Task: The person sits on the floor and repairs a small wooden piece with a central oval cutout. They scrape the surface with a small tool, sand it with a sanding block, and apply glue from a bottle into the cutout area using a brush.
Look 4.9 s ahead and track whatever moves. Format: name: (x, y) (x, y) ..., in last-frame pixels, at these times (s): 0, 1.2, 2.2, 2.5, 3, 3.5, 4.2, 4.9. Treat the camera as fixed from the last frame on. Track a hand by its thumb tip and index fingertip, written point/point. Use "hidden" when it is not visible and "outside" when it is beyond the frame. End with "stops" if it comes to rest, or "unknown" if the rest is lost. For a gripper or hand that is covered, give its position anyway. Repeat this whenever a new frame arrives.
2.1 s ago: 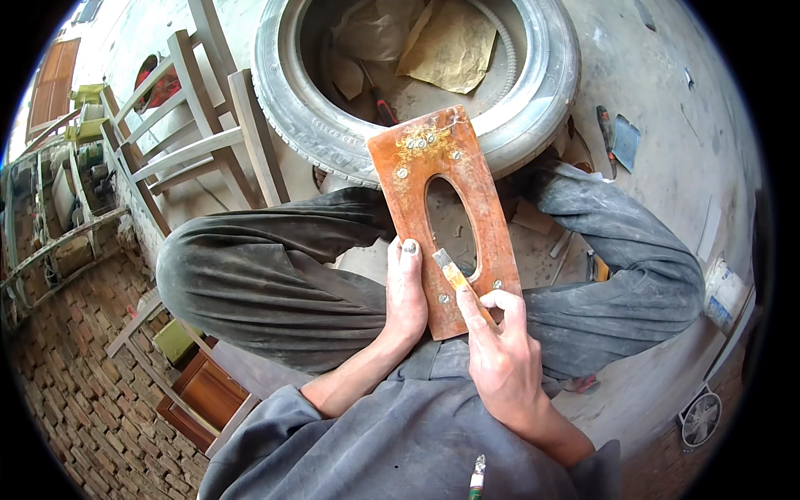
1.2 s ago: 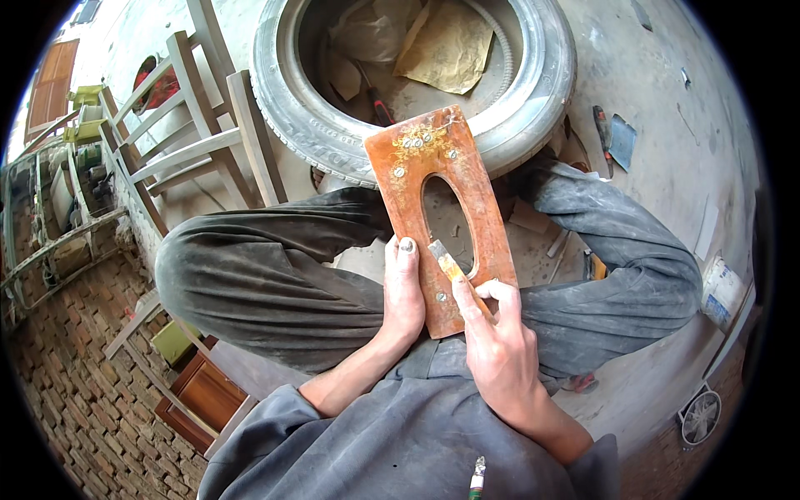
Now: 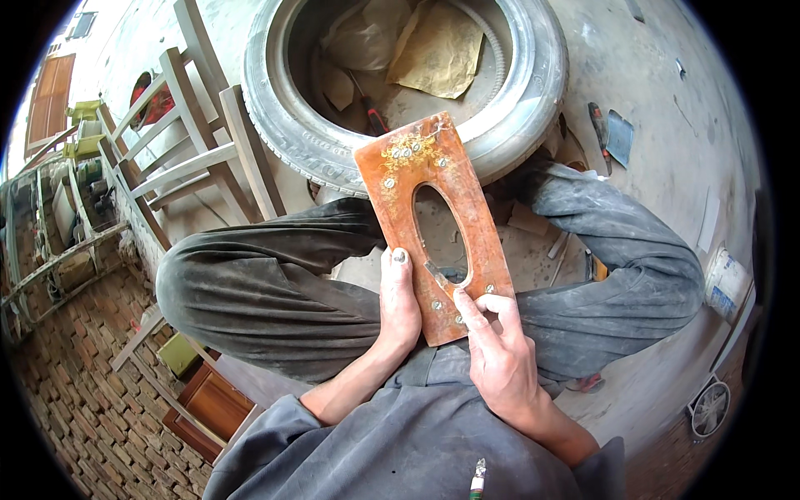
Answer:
flat metal scraper with orange grip: (451, 290) (418, 280) (491, 278) (476, 297) (472, 298) (468, 297) (452, 283) (451, 284)
right hand: (473, 333)/(460, 293) (435, 298)/(432, 257) (499, 316)/(502, 262) (501, 334)/(484, 295) (496, 332)/(473, 296) (499, 341)/(476, 301) (482, 332)/(461, 289) (483, 330)/(459, 285)

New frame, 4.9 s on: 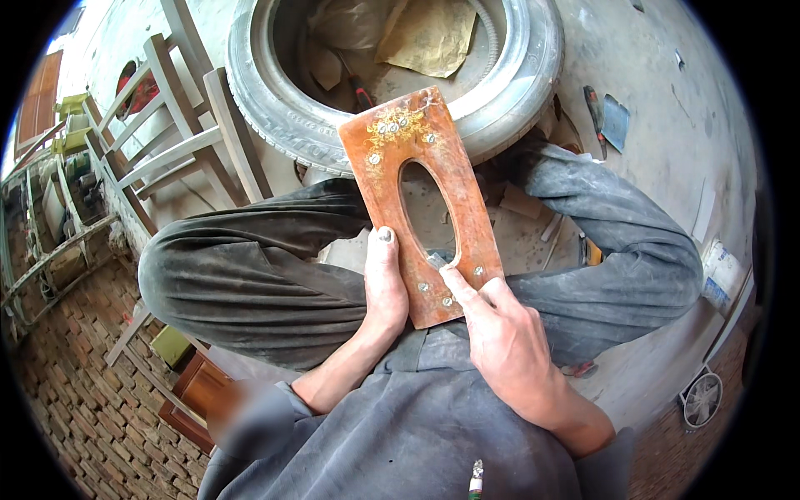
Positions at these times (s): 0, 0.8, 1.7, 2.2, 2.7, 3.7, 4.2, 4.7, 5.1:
flat metal scraper with orange grip: (442, 266) (564, 238) (488, 272) (502, 263) stops
left hand: (382, 233)/(404, 224) (384, 223)/(406, 209) (382, 231)/(396, 210) (377, 226)/(404, 218) (385, 231)/(394, 206) (380, 232)/(404, 229) stops
right hand: (476, 314)/(451, 268) (560, 256)/(528, 215) (449, 268)/(433, 253) (450, 262)/(437, 248) (452, 265)/(437, 252) (453, 270)/(440, 258) (447, 261)/(438, 250) (450, 268)/(439, 254) (445, 263)/(435, 249)

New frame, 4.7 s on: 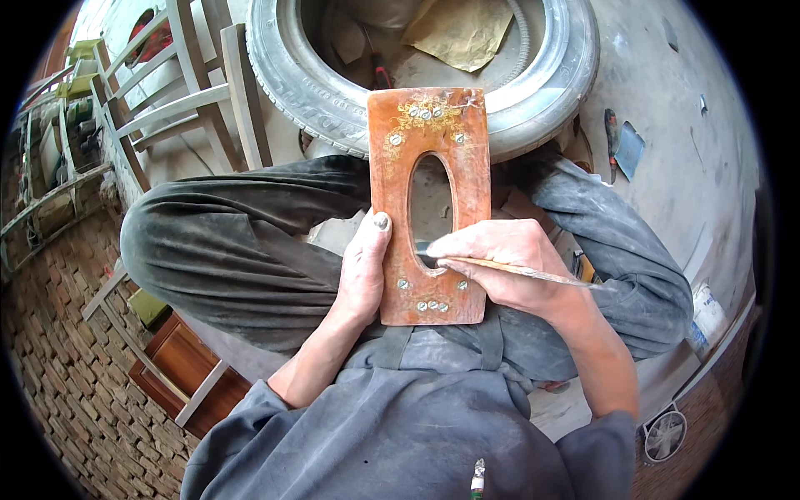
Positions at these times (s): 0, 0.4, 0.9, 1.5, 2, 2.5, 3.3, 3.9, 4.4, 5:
flat metal scraper with orange grip: (515, 269) (511, 272) (479, 301) (492, 309) (482, 304) (493, 296) (498, 299) (431, 277) (404, 279) (527, 214)
left hand: (379, 211)/(405, 215) (374, 213)/(402, 219) (395, 219)/(402, 204) (392, 214)/(401, 193) (386, 214)/(406, 201) (389, 215)/(404, 196) (388, 216)/(401, 197) (380, 214)/(404, 216) (373, 214)/(398, 218) (376, 212)/(400, 210)
right hand: (450, 266)/(440, 250) (445, 260)/(437, 244) (458, 256)/(448, 246) (462, 271)/(446, 250) (460, 268)/(438, 247) (456, 276)/(441, 252) (454, 272)/(442, 255) (439, 314)/(435, 254) (434, 313)/(426, 245) (506, 248)/(510, 247)

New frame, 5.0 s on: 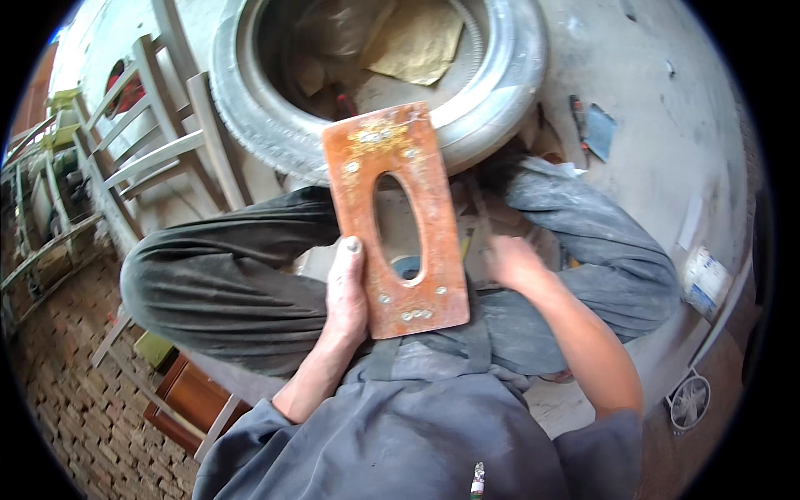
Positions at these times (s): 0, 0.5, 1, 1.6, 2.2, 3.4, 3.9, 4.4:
wooden plate with oval cutout: (432, 206) (406, 203) (420, 194) (428, 191) (433, 190) stops
flat metal scraper with orange grip: (482, 219) (441, 228) (388, 241) (388, 241) (388, 241) (388, 241) hidden hidden
gray-blue sandpaper piece: (496, 213) (496, 213) (476, 202) (423, 245) (409, 270) (372, 273) stops
left hand: (348, 239)/(373, 232) (331, 240)/(360, 237) (344, 236)/(366, 225) (354, 231)/(367, 206) (355, 231)/(367, 209) (360, 235)/(368, 211) (363, 237)/(370, 219) (361, 234)/(371, 212)
right hand: (486, 250)/(491, 248) (440, 247)/(450, 241) (475, 197)/(479, 181) (488, 260)/(489, 244) (459, 246)/(451, 208) (403, 262)/(415, 259) stops

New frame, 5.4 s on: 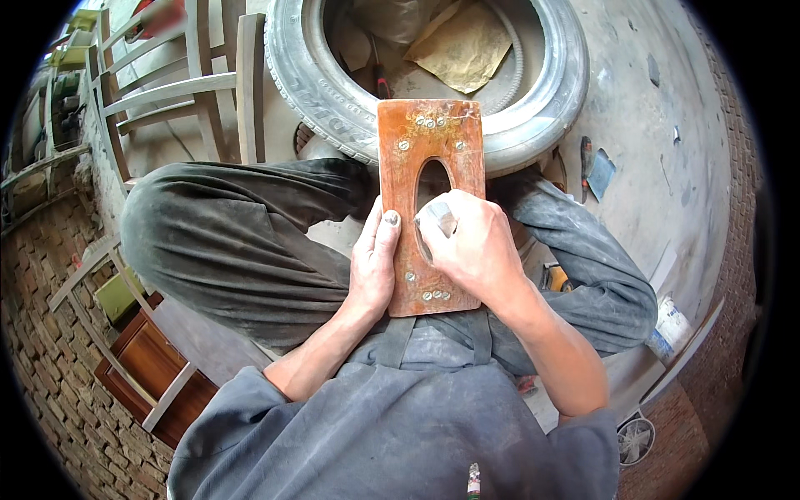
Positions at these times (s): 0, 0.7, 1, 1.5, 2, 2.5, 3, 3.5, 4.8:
gray-blue sandpaper piece: (439, 216) (436, 252) (433, 250) (430, 250) (468, 233) (450, 239) (445, 238) (443, 234) (436, 226)
right hand: (430, 226)/(438, 225) (431, 256)/(436, 254) (430, 253)/(435, 255) (431, 255)/(437, 257) (447, 235)/(453, 233) (436, 244)/(448, 245) (435, 245)/(443, 242) (432, 241)/(444, 243) (431, 238)/(443, 229)

